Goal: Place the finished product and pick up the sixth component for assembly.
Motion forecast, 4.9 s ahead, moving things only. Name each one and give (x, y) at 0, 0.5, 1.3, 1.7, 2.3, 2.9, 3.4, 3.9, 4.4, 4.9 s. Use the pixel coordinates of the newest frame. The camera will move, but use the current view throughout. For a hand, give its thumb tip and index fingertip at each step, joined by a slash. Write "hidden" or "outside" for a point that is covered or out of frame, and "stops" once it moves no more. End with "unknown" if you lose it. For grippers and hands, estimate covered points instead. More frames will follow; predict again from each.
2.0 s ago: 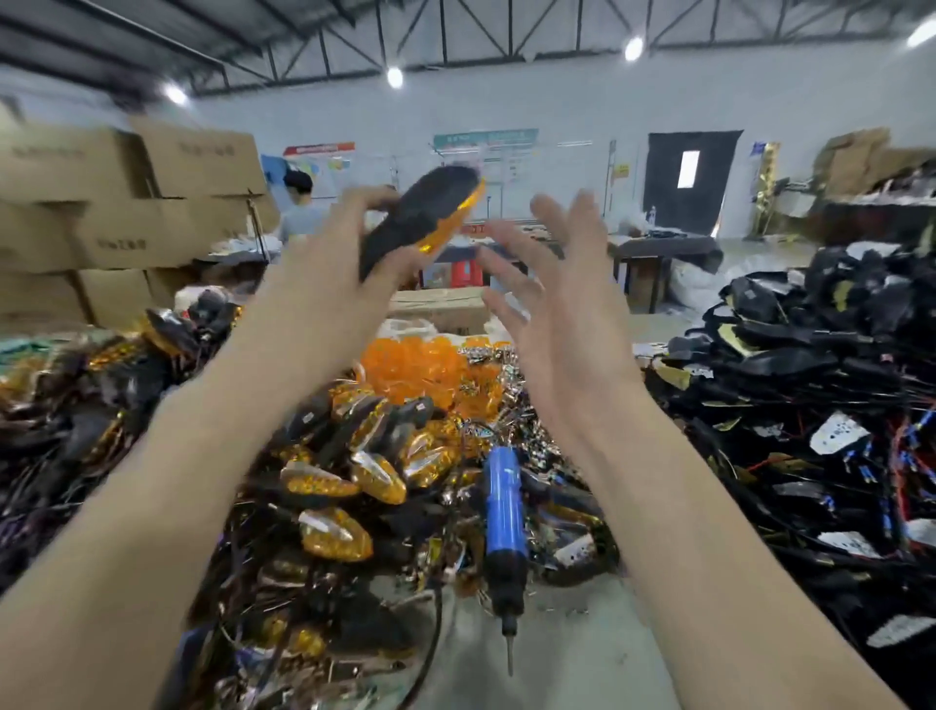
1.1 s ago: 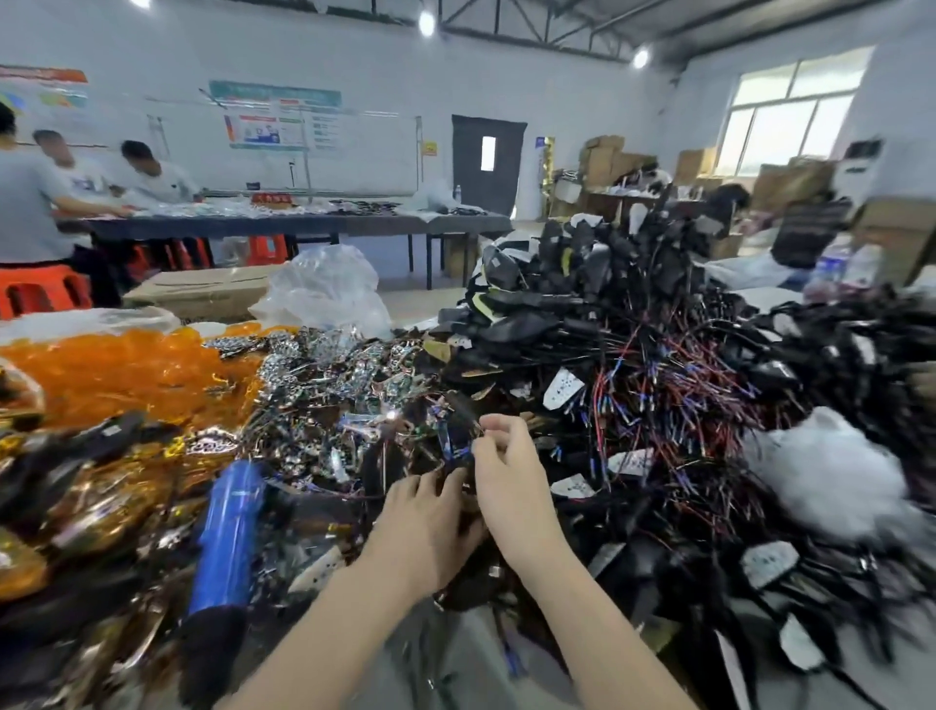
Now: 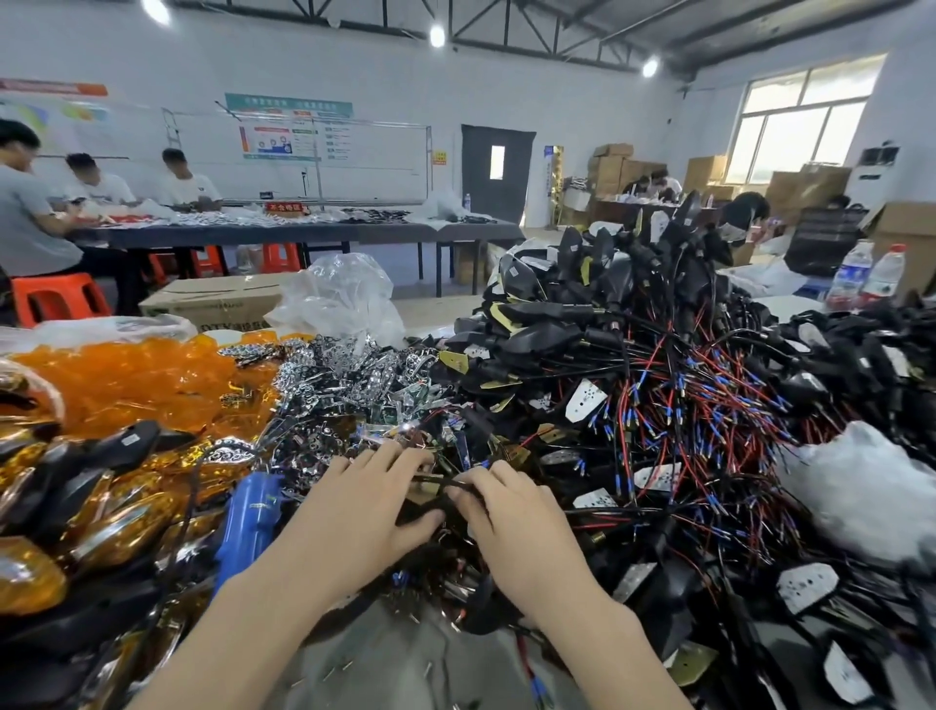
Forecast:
black lamp base with LED board and wire: (426, 492) (350, 489) (69, 241) (314, 220) (445, 341) (552, 393) (582, 403) (492, 483) (456, 517) (453, 489)
left hand: (447, 506)/(437, 452) (374, 504)/(355, 422) (186, 306)/(156, 241) (334, 283)/(339, 186) (380, 531)/(405, 524) (347, 671)/(349, 596) (407, 638)/(395, 609) (252, 624)/(274, 560) (120, 619)/(147, 560) (58, 639)/(54, 593)
right hand: (458, 484)/(455, 481) (521, 447)/(501, 465) (519, 464)/(509, 438) (379, 226)/(296, 246) (453, 317)/(405, 327) (552, 377)/(530, 377) (586, 383)/(557, 375) (338, 505)/(310, 522) (356, 520)/(347, 510) (371, 520)/(379, 507)

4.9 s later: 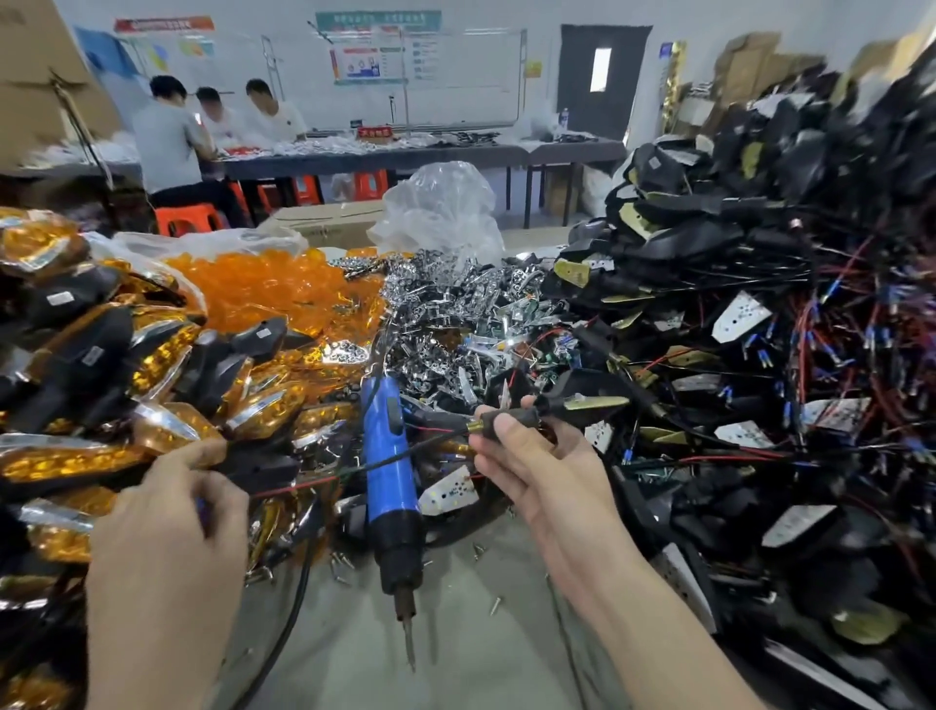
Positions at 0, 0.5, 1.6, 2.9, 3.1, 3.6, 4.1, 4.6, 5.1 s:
black lamp base with LED board and wire: (588, 400) (566, 372) (542, 421) (527, 432) (515, 426) (490, 434) (479, 438) (491, 442) (491, 456)
left hand: (224, 491)/(218, 452) (490, 470)/(499, 421) (443, 477)/(454, 444) (459, 475)/(452, 445) (443, 470)/(434, 448) (460, 468)/(459, 432) (438, 441)/(462, 439) (462, 437)/(428, 457) (465, 456)/(475, 439)
right hand: (499, 422)/(504, 412) (482, 438)/(496, 401) (532, 402)/(501, 401) (514, 413)/(495, 407) (503, 407)/(478, 401) (477, 428)/(452, 415) (456, 443)/(449, 424) (484, 426)/(457, 430) (485, 441)/(463, 433)

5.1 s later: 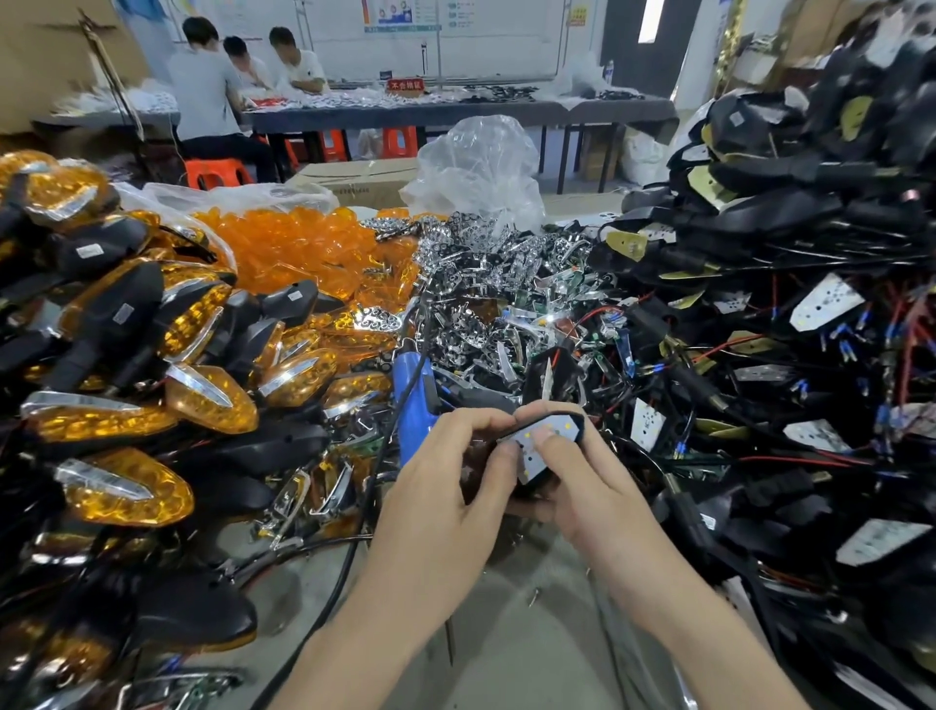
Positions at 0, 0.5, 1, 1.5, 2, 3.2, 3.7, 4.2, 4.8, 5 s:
black lamp base with LED board and wire: (540, 445) (532, 453) (529, 454) (537, 444) (573, 429) (574, 432) (576, 435) (567, 442) stops
left hand: (512, 444)/(523, 426) (505, 448)/(522, 428) (501, 450)/(522, 426) (512, 449)/(542, 420) (487, 570)/(514, 540) (458, 372)/(476, 365) (395, 390)/(411, 385) (442, 393)/(464, 387) (490, 343)/(490, 329) (487, 336)/(484, 356)
right hand: (535, 429)/(509, 418) (543, 431)/(506, 414) (533, 439)/(501, 419) (529, 444)/(507, 422) (564, 426)/(543, 409) (561, 427)/(542, 417) (564, 429)/(546, 409) (559, 434)/(538, 413) (549, 434)/(534, 411) (551, 434)/(534, 411)

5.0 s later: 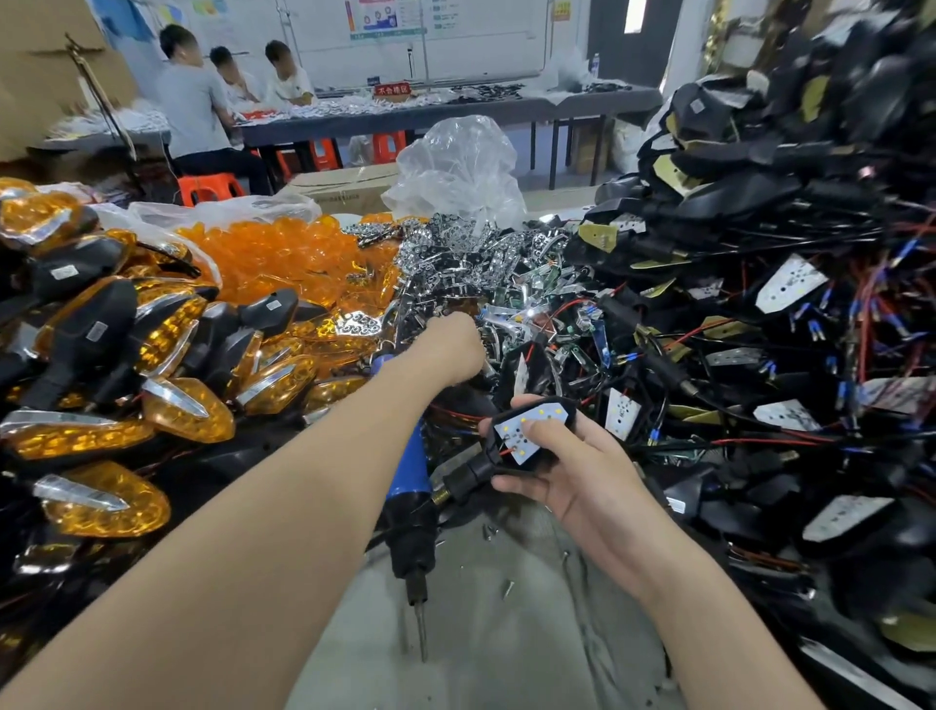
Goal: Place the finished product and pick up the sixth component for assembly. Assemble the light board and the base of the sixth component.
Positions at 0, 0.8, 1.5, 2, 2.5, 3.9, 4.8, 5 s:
black lamp base with LED board and wire: (531, 432) (538, 425) (537, 421) (539, 413) (547, 410) (552, 403) (544, 413) (544, 414)
chrome multi-hole reflector: hidden (349, 336) (441, 508) (345, 460) (335, 408) (505, 416) (533, 414) (544, 409)
left hand: (464, 335)/(462, 355) (363, 335)/(357, 334) (420, 506)/(432, 466) (386, 428)/(391, 435) (368, 405)/(366, 351) (542, 475)/(512, 391) (533, 458)/(523, 389) (524, 463)/(525, 386)
right hand: (521, 428)/(503, 406) (526, 419)/(509, 398) (521, 414)/(506, 400) (524, 404)/(511, 387) (534, 401)/(518, 382) (537, 403)/(528, 380) (523, 400)/(517, 388) (499, 432)/(521, 391)

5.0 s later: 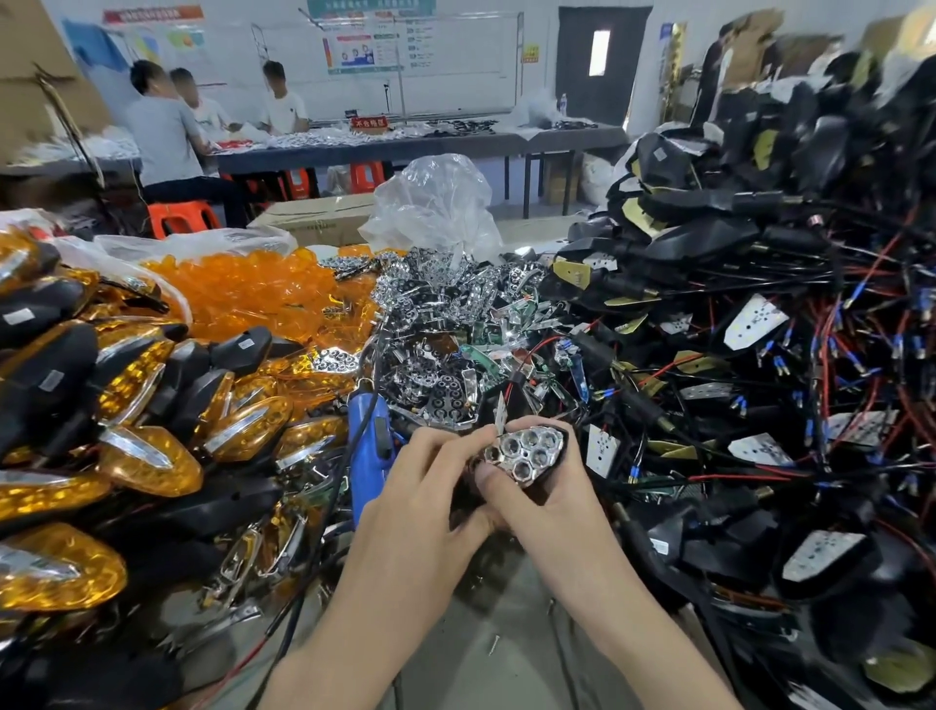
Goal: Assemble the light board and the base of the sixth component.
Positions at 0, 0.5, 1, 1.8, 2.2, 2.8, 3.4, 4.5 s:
black lamp base with LED board and wire: (524, 458) (516, 463) (554, 438) (556, 438) (558, 437) (560, 436) (568, 433) (566, 429)
chrome multi-hole reflector: (524, 452) (517, 455) (558, 432) (563, 433) (564, 433) (566, 432) (574, 427) (572, 425)
left hand: (505, 509)/(504, 430) (489, 507)/(494, 427) (461, 491)/(452, 428) (434, 492)/(448, 478) (437, 494)/(452, 476) (443, 489)/(455, 473) (444, 492)/(454, 482) (436, 497)/(444, 496)
right hand: (479, 478)/(500, 434) (471, 486)/(491, 434) (512, 441)/(523, 416) (517, 445)/(545, 407) (519, 442)/(541, 411) (519, 441)/(537, 402) (522, 434)/(509, 431) (518, 433)/(509, 419)

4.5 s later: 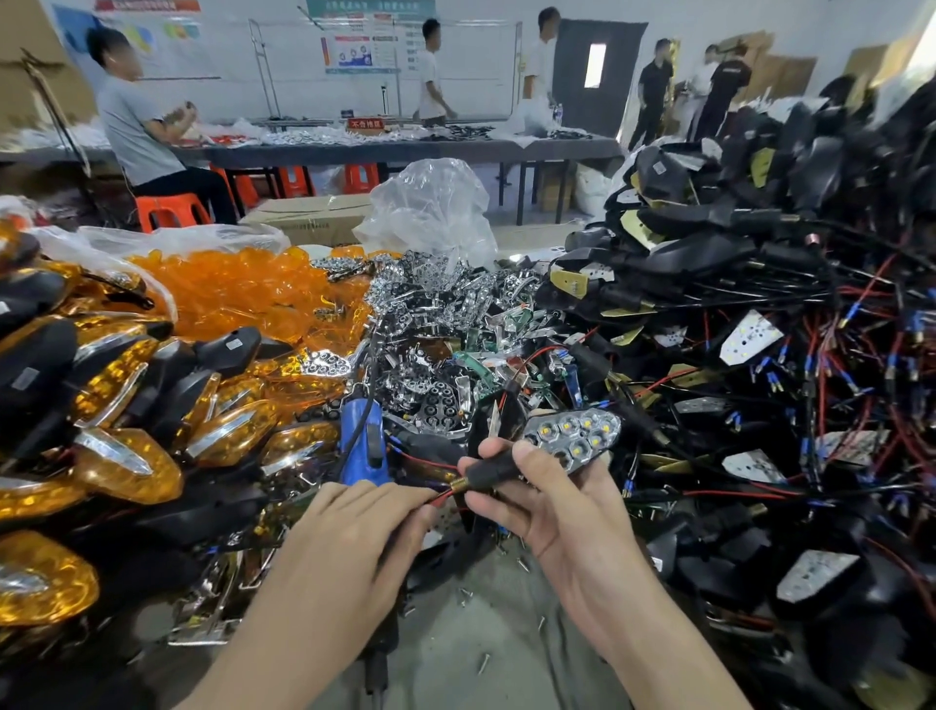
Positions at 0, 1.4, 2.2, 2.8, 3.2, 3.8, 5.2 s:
black lamp base with LED board and wire: (565, 444) (565, 447) (536, 449) (530, 472) (534, 464) (581, 468) (558, 468)
chrome multi-hole reflector: (570, 439) (571, 443) (536, 445) (530, 469) (535, 461) (583, 462) (561, 462)
left hand: (429, 511)/(438, 509) (431, 514)/(444, 507) (528, 474)/(543, 422) (517, 467)/(534, 426) (526, 465)/(539, 464) (554, 527)/(513, 543) (335, 401)/(344, 384)
right hand: (515, 447)/(506, 431) (518, 445)/(496, 452) (510, 438)/(481, 433) (529, 441)/(494, 451) (525, 430)/(482, 447) (585, 412)/(557, 429) (538, 422)/(535, 426)

